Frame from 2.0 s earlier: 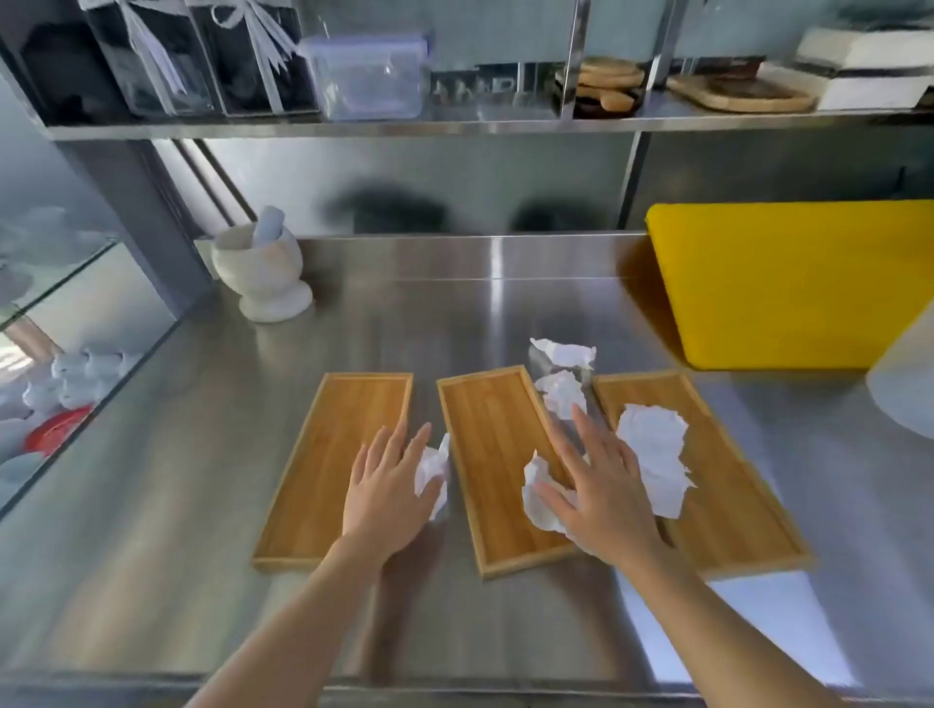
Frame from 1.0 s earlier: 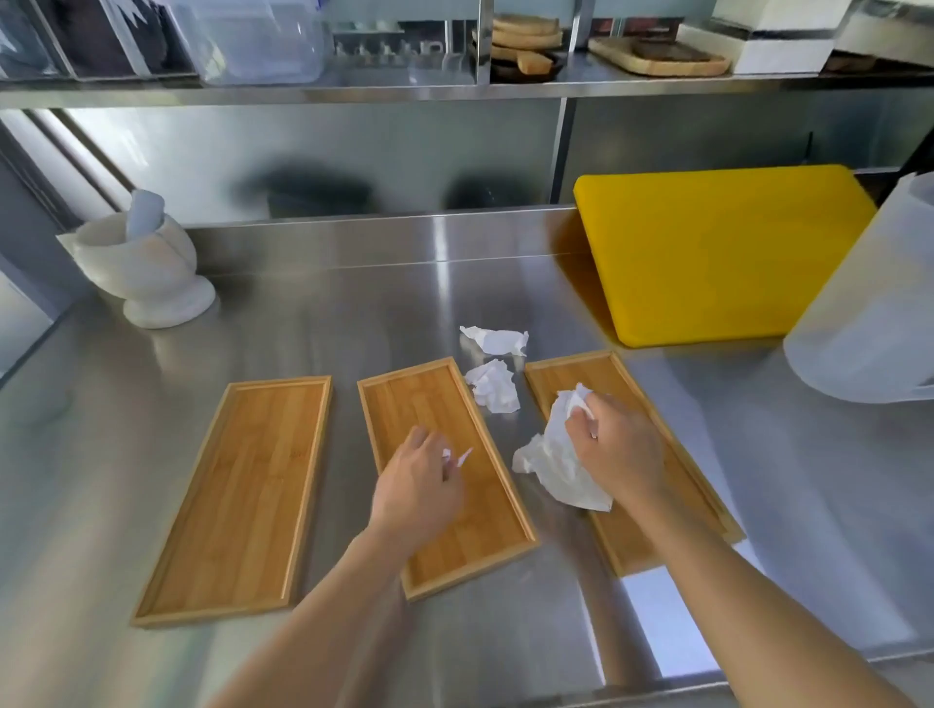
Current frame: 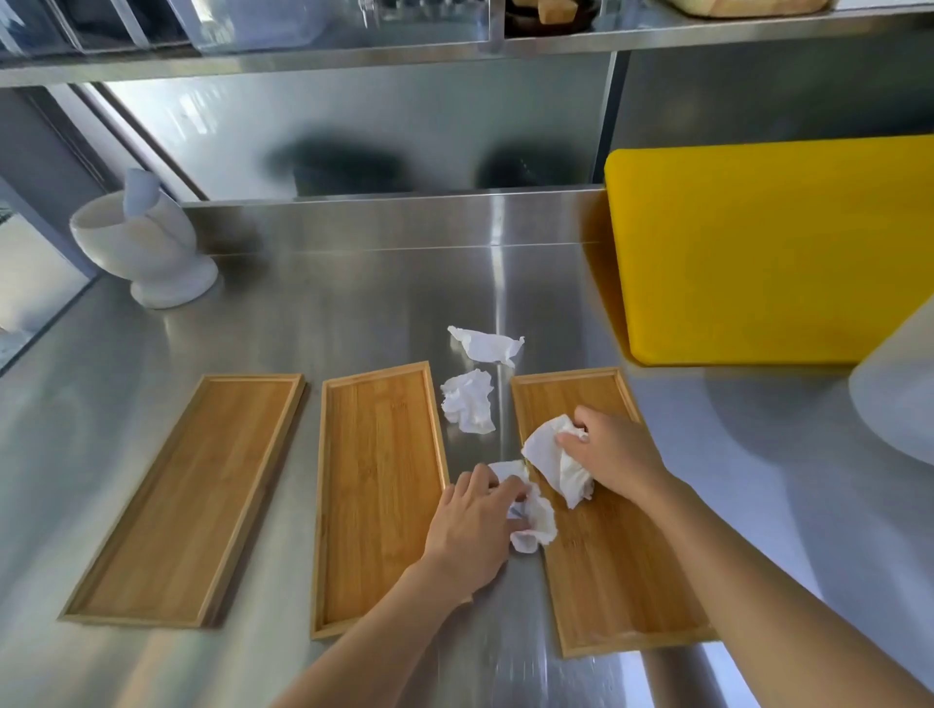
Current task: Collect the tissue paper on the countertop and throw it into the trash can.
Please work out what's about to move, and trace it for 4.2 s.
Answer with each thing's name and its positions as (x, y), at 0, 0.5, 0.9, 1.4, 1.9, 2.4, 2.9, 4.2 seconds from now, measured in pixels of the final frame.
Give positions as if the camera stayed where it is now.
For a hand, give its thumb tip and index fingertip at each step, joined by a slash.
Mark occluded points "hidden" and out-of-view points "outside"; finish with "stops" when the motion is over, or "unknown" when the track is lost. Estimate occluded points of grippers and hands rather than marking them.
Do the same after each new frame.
large white tissue: (559, 457) (583, 394) (533, 378) (546, 390) hidden hidden hidden hidden
crumpled white tissue: (468, 400) (477, 401) (493, 404) (472, 398) (544, 478) outside outside outside
elongated white tissue: (486, 345) (486, 345) (481, 343) (492, 332) (660, 415) outside outside outside
left hand: (520, 507)/(525, 478) (461, 418)/(466, 399) (473, 402)/(485, 360) (461, 387)/(455, 376) (520, 462)/(531, 447) outside outside outside
right hand: (557, 424)/(571, 435) (572, 358)/(573, 346) (495, 323)/(501, 296) (499, 329)/(516, 347) (664, 420)/(674, 464) outside outside outside

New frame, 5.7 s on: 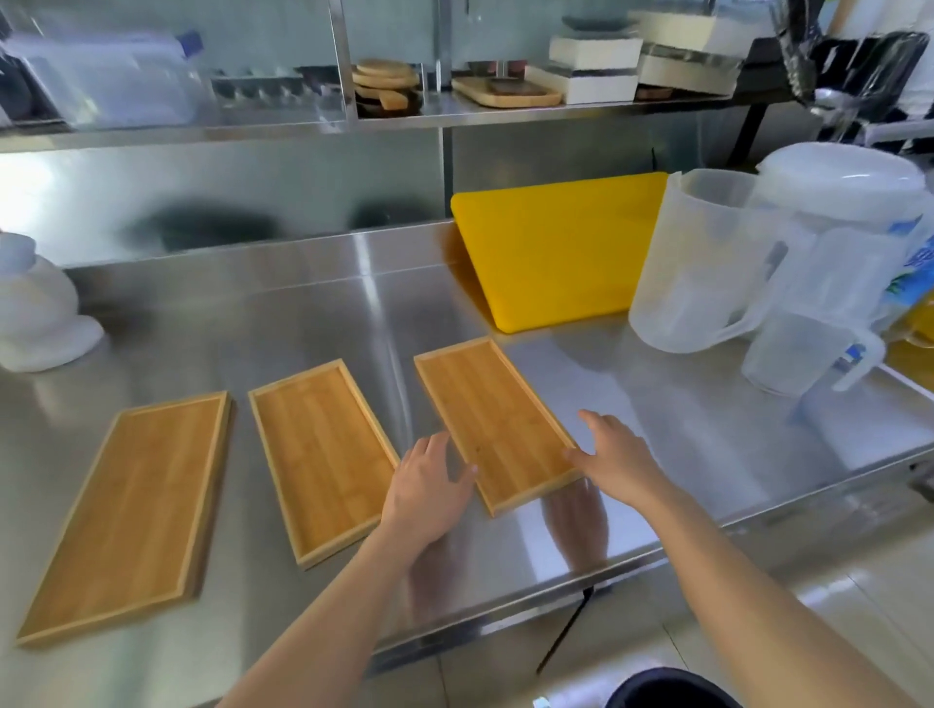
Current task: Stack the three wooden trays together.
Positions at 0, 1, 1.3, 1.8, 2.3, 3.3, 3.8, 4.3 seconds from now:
wooden tray: (496, 420) (487, 407) (413, 387) (326, 445) (365, 525) stops
wooden tray: (134, 508) (134, 508) (134, 508) (134, 508) (134, 508) (134, 508) (155, 500) (152, 504)
left hand: (479, 459)/(450, 424) (448, 426)/(440, 447) (367, 425)/(369, 444) (282, 493)/(281, 513) (312, 496)/(279, 497) (217, 532)/(194, 519) (73, 559)/(22, 571) (56, 547)/(60, 579)
right hand: (564, 446)/(581, 408) (543, 408)/(545, 431) (471, 389)/(469, 398) (389, 432)/(395, 451) (365, 458)/(379, 426) (352, 469)/(366, 443) (117, 529)/(196, 485) (184, 493)/(211, 475)

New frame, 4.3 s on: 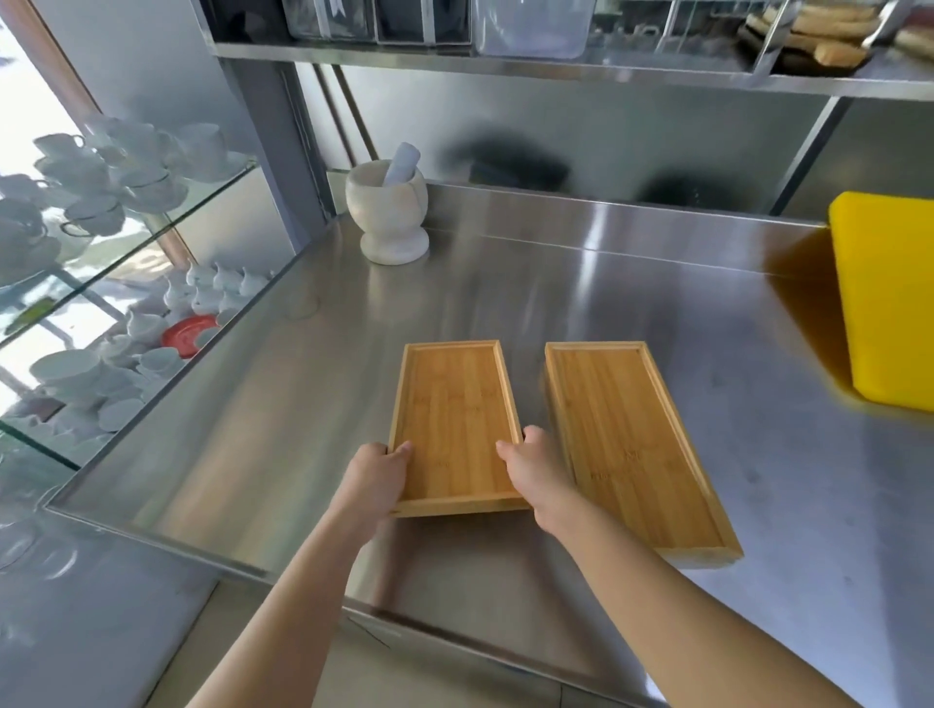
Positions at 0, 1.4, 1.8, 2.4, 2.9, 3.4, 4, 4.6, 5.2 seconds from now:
wooden tray: (455, 423) (627, 438) (636, 434) stops
left hand: (406, 436)/(402, 464) (595, 461)/(580, 477) (615, 558)/(611, 534) (610, 549)/(611, 542) (604, 557)/(605, 539) (606, 559)/(595, 541) (615, 556)/(608, 542) (609, 558)/(603, 538) (600, 448)/(577, 478)
right hand: (505, 438)/(517, 426) (696, 457)/(696, 456) (712, 559)/(706, 529) (720, 553)/(715, 540) (719, 558)/(711, 535) (720, 560)/(711, 529) (724, 562)/(706, 525) (726, 561)/(708, 521) (716, 472)/(690, 492)

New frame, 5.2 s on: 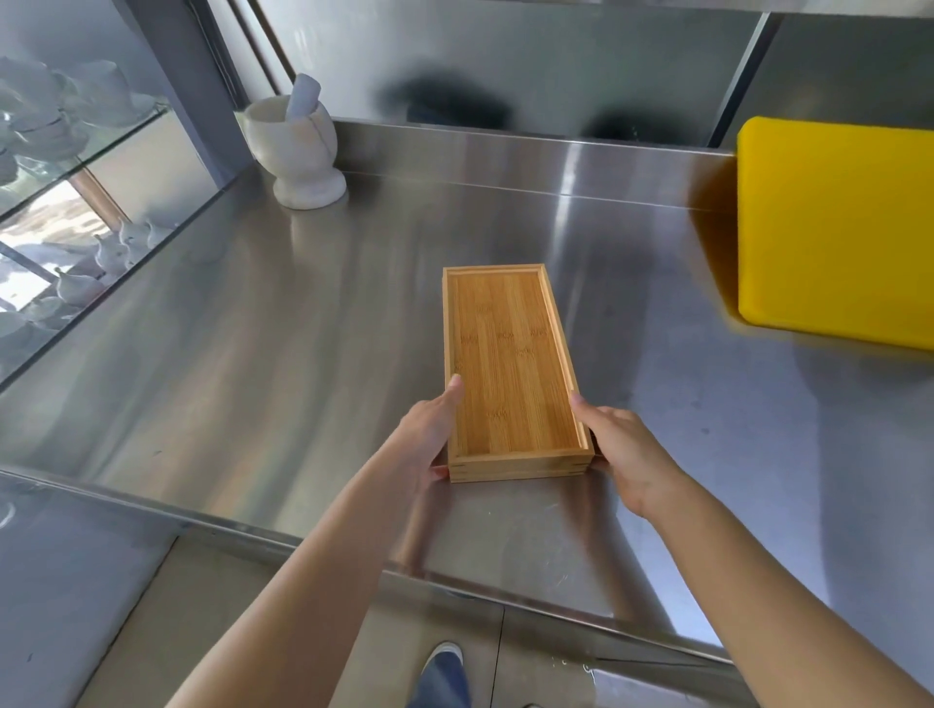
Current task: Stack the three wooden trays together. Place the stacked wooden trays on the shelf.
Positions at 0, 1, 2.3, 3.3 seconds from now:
wooden tray: (520, 469) (514, 463) outside outside
wooden tray: (520, 476) (513, 478) outside (560, 7)
wooden tray: (511, 361) (507, 353) outside outside
left hand: (459, 369)/(454, 404) (456, 398)/(461, 420) outside (525, 4)/outside
right hand: (563, 385)/(556, 411) (573, 415)/(559, 416) outside (592, 3)/outside

